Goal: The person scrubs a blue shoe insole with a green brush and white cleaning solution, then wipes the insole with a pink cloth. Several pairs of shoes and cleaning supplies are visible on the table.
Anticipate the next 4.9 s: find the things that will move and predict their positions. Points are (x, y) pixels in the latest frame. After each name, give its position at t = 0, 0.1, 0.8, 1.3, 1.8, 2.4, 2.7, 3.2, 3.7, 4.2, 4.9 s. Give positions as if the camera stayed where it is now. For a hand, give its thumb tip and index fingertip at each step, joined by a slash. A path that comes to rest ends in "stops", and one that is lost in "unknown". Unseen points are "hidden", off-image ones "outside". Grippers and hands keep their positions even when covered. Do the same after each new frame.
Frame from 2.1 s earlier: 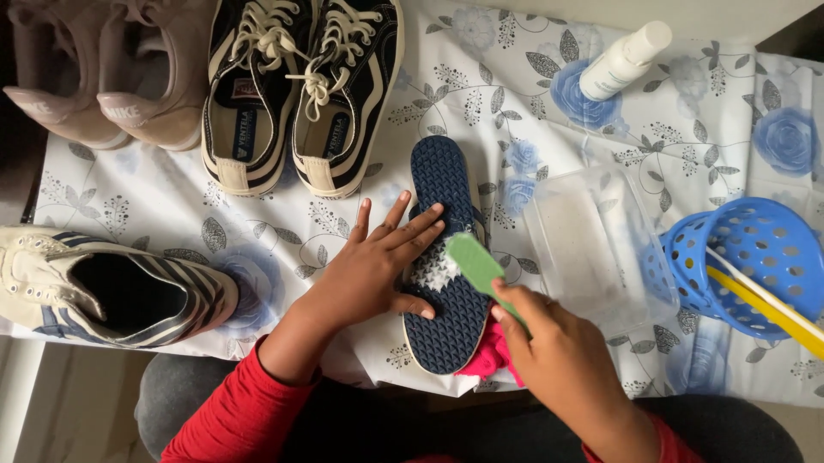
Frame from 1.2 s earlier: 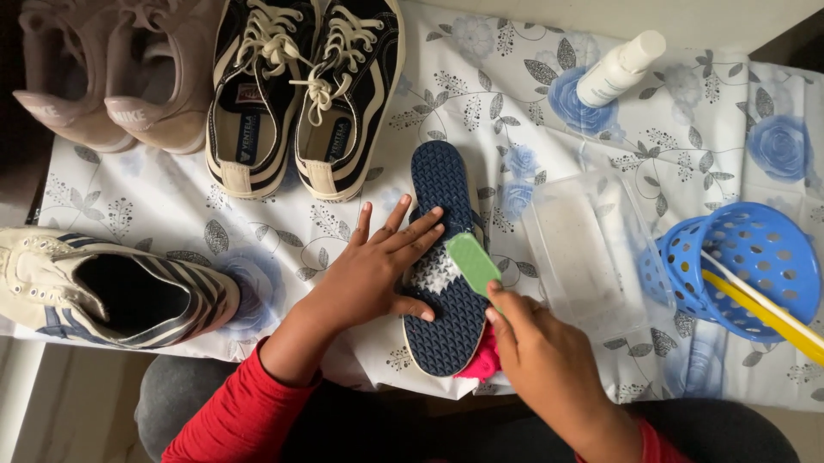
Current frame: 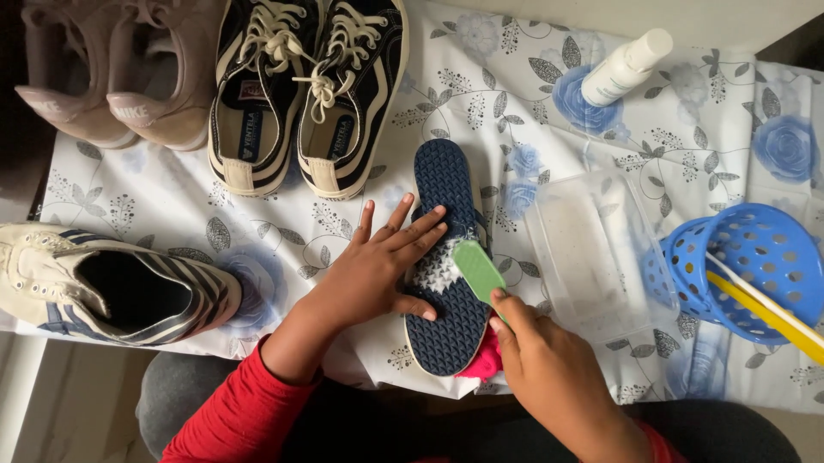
green scrub brush: (488, 282) (494, 285) (503, 286) (485, 253) (492, 277) (483, 254) (483, 252) (484, 268) (486, 257) (472, 288) (456, 288)
right hand: (495, 330)/(496, 296) (509, 329)/(503, 304) (517, 332)/(514, 304) (493, 291)/(494, 263) (505, 320)/(506, 295) (491, 290)/(494, 267) (493, 290)/(498, 268) (508, 316)/(500, 279) (501, 300)/(498, 273) (492, 338)/(481, 302) (480, 336)/(468, 301)

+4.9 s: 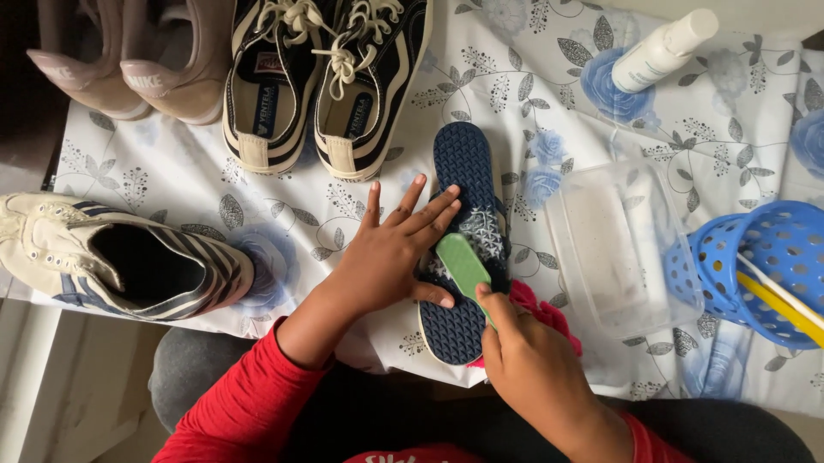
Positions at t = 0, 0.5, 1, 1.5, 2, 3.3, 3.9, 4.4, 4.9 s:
green scrub brush: (471, 275) (491, 259) (467, 291) (489, 263) (512, 246) (510, 245) (490, 262) (509, 243) (510, 262)
right hand: (494, 324)/(483, 288) (505, 309)/(500, 272) (492, 340)/(479, 304) (507, 317)/(499, 275) (532, 300)/(524, 267) (530, 300)/(526, 274) (511, 314)/(497, 284) (528, 293)/(519, 261) (542, 313)/(522, 282)

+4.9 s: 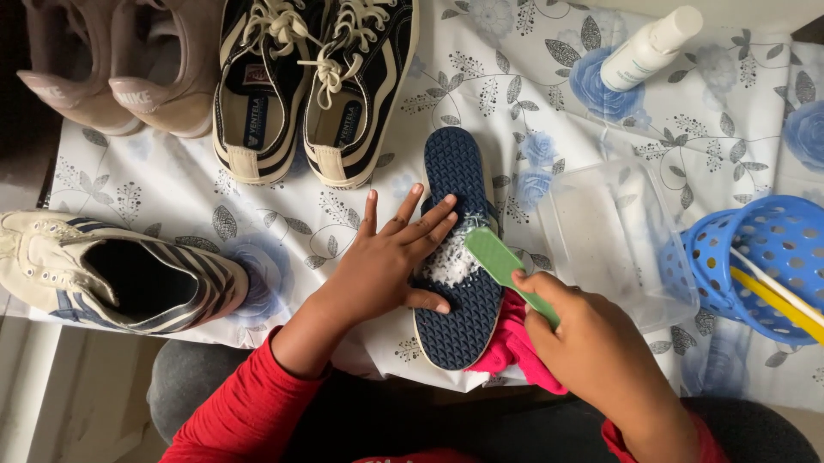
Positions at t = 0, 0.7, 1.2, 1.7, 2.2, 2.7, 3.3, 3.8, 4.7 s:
green scrub brush: (503, 266) (499, 247) (502, 252) (502, 259) (508, 263) (506, 268) (506, 260) (503, 247) (504, 251)
right hand: (536, 316)/(516, 285) (518, 293)/(511, 264) (521, 295)/(511, 269) (525, 308)/(514, 274) (532, 310)/(521, 277) (533, 318)/(521, 279) (535, 307)/(520, 273) (525, 294)/(516, 266) (528, 299)/(518, 265)

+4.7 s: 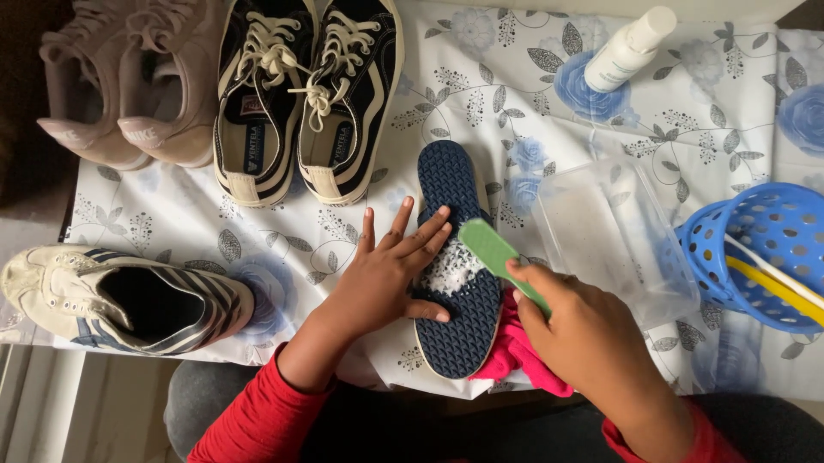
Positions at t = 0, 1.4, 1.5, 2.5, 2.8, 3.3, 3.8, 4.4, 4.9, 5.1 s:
green scrub brush: (498, 256) (497, 250) (496, 256) (498, 278) (495, 261) (494, 275) (500, 275) (508, 250) (499, 259) (489, 268)
right hand: (524, 302)/(512, 269) (523, 295)/(513, 264) (523, 301)/(512, 267) (532, 323)/(516, 291) (521, 305)/(508, 275) (528, 324)/(510, 287) (531, 323)/(517, 284) (536, 301)/(524, 266) (526, 307)/(512, 274) (508, 315)/(500, 282)

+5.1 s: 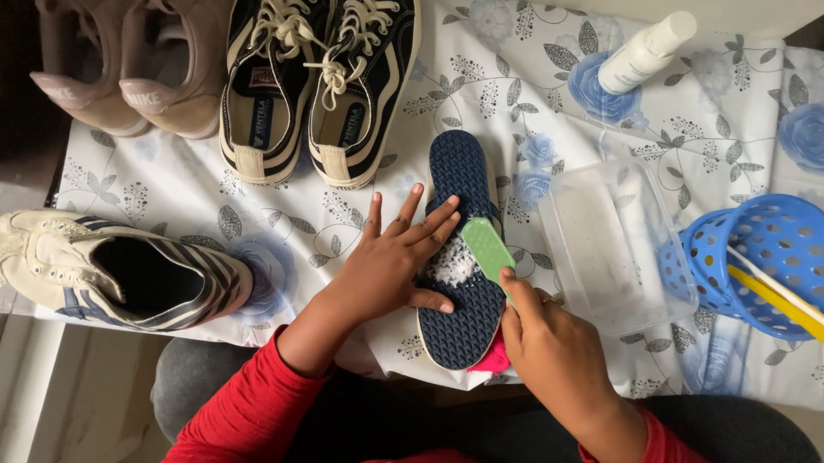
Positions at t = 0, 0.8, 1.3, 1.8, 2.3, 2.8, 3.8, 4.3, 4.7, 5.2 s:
green scrub brush: (494, 260) (499, 256) (482, 273) (470, 286) (476, 279) (476, 293) (602, 257) (598, 258) (588, 257) (609, 253)
left hand: (453, 313)/(458, 215) (454, 316)/(455, 206) (453, 316)/(456, 208) (452, 314)/(455, 207) (454, 316)/(456, 209) (454, 314)/(457, 208) (552, 362)/(579, 303) (567, 316)/(568, 314) (586, 362)/(580, 315) (607, 360)/(606, 287)
right hand: (511, 308)/(505, 274) (519, 309)/(511, 274) (496, 324)/(489, 286) (495, 334)/(484, 313) (497, 330)/(486, 292) (505, 343)/(488, 313) (620, 296)/(610, 268) (611, 289)/(606, 277) (615, 297)/(601, 295) (641, 297)/(618, 274)

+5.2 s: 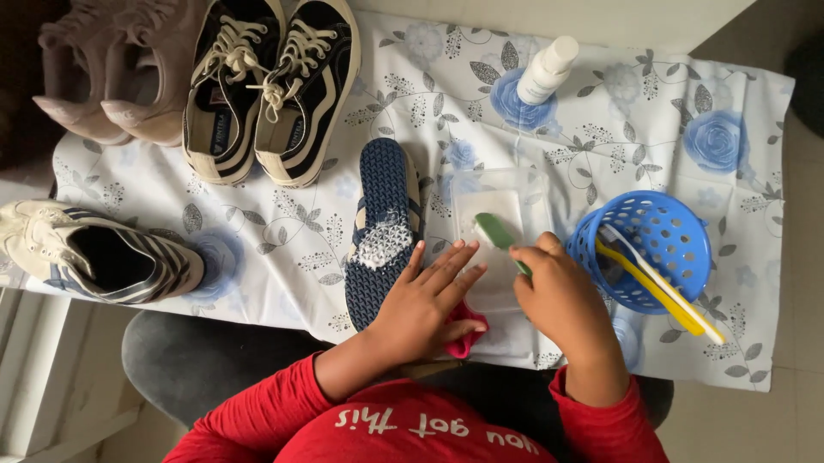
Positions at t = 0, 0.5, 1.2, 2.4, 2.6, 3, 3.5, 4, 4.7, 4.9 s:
green scrub brush: (503, 240) (497, 242) (485, 245) (481, 259) (513, 234) (492, 243) (482, 246) (488, 238) (479, 250) (476, 250)
left hand: (488, 327)/(485, 266) (491, 321)/(476, 235) (492, 323)/(469, 231) (480, 317)/(462, 227) (488, 325)/(462, 227) (486, 323)/(461, 226) (480, 323)/(460, 228) (484, 324)/(460, 226) (474, 317)/(461, 228) (478, 318)/(460, 228)
right hand: (525, 277)/(513, 259) (515, 270)/(504, 251) (517, 291)/(493, 256) (503, 322)/(469, 284) (514, 306)/(488, 260) (517, 305)/(498, 257) (509, 308)/(491, 260) (517, 303)/(501, 257) (494, 312)/(473, 278) (491, 313)/(473, 279)

